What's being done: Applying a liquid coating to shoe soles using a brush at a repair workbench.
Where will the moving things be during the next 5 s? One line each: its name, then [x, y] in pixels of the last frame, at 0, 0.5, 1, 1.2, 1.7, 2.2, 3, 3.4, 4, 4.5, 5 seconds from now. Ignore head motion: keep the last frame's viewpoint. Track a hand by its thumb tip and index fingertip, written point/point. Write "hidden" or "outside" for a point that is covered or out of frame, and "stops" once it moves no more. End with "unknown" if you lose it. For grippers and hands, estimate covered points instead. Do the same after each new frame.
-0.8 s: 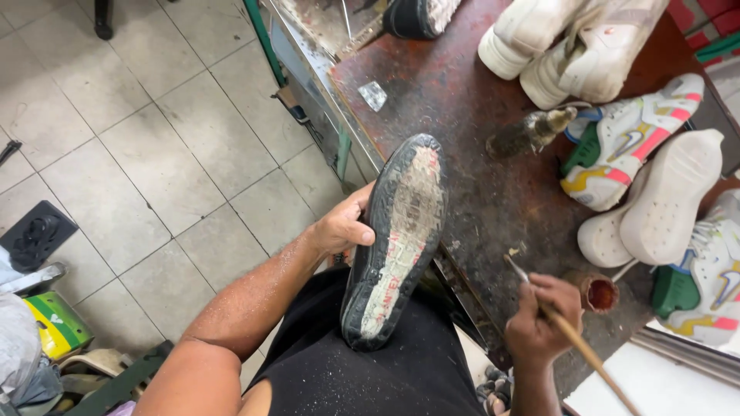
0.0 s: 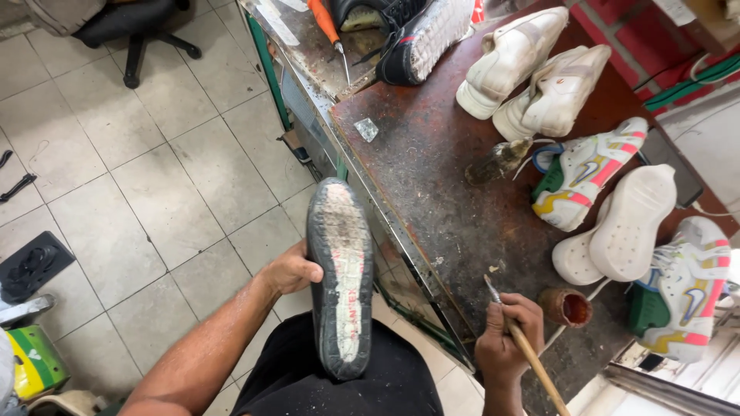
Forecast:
black shoe with stripped sole: [340, 277] [262, 294] [209, 187] [219, 142] [279, 55] outside outside outside outside stops
long wooden-handled brush: [526, 347] [531, 352] [481, 307] [433, 259] [453, 206] [506, 210] [492, 244] [485, 231] [493, 215] [493, 202] [505, 202]
left hand: [324, 277]/[351, 251] [243, 287]/[265, 262] [182, 170]/[219, 160] [195, 127]/[231, 117] [256, 31]/[294, 36] outside outside outside outside outside unknown
right hand: [497, 303]/[503, 312] [493, 298]/[501, 305] [424, 266]/[432, 263] [351, 244]/[346, 239] [355, 210]/[369, 200] [429, 210]/[420, 207] [449, 231]/[449, 228] [438, 219]/[440, 218] [433, 205]/[433, 206] [427, 195]/[430, 193] [412, 187]/[418, 185]

